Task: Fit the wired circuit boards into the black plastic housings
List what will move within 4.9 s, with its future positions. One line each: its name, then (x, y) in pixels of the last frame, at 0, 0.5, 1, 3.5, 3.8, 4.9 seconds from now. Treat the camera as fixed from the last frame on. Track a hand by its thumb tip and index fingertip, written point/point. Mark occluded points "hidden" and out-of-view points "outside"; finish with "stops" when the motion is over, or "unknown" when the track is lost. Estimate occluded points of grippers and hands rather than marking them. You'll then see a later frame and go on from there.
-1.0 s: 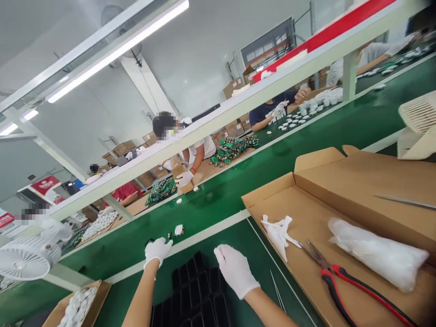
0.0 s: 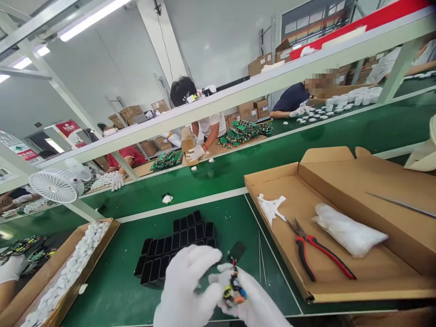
black plastic housing: hidden (219, 262) (266, 319) outside (252, 326) (233, 271)
wired circuit board: (234, 289) (275, 315) (306, 305) outside outside hidden
left hand: (210, 270)/(215, 259) (219, 278)/(224, 281) outside/(244, 278) outside/(261, 300) outside/(257, 291) (215, 259)/(229, 250)
right hand: (234, 273)/(220, 270) (286, 309)/(267, 276) (338, 314)/(296, 265) outside outside/(288, 312) (294, 295)/(270, 270)

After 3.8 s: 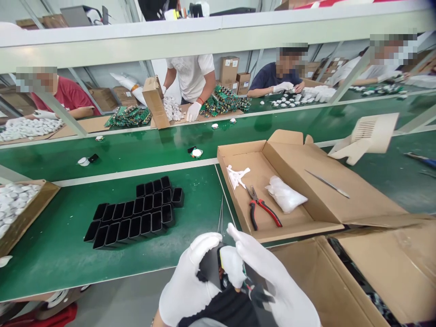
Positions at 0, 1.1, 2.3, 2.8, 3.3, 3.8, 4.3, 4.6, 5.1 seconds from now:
black plastic housing: (210, 267) (198, 228) (201, 226) (198, 237) (212, 238) (219, 264) (226, 259) (228, 260) (232, 260)
left hand: (219, 273)/(219, 242) (182, 219)/(197, 211) (199, 233)/(200, 216) (201, 240)/(201, 222) (198, 228)/(212, 222) (224, 272)/(223, 240) (211, 264)/(231, 244) (211, 263)/(235, 255) (213, 262)/(230, 246)
right hand: (258, 295)/(242, 254) (246, 241)/(229, 224) (231, 281)/(224, 262) (231, 279)/(222, 263) (230, 277)/(221, 261) (265, 249)/(244, 237) (241, 251)/(238, 261) (241, 249)/(237, 258) (244, 260)/(230, 250)

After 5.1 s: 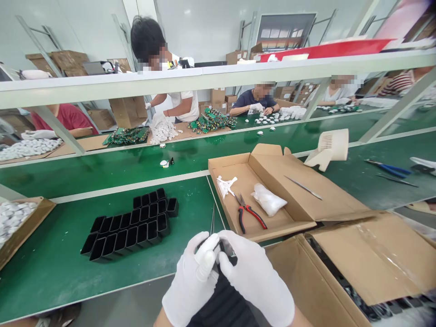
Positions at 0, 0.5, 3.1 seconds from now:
black plastic housing: (219, 253) (215, 269) (219, 160)
black plastic housing: (162, 224) (162, 224) (176, 231)
wired circuit board: (166, 163) (166, 163) (222, 269)
left hand: (204, 259)/(216, 239) (213, 269)/(220, 248) (170, 244)/(177, 244)
right hand: (229, 253)/(219, 246) (216, 265)/(200, 245) (237, 248)/(222, 230)

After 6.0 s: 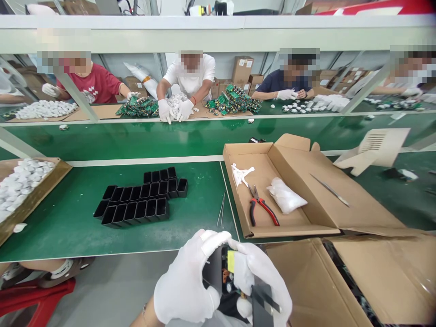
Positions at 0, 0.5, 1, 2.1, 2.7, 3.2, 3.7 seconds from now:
black plastic housing: (214, 269) (214, 271) (214, 275) (199, 235) (189, 213) (199, 223) hidden
wired circuit board: (235, 271) (235, 279) (233, 281) hidden (176, 213) hidden hidden
left hand: (207, 284)/(229, 235) (214, 282)/(228, 245) (216, 285)/(231, 252) (180, 222)/(195, 215) (185, 219)/(178, 199) (196, 229)/(197, 213) unknown
right hand: (239, 308)/(253, 265) (244, 314)/(250, 274) (240, 305)/(247, 281) (240, 243)/(224, 224) (236, 251)/(219, 238) (241, 253)/(223, 243) (243, 253)/(225, 243)

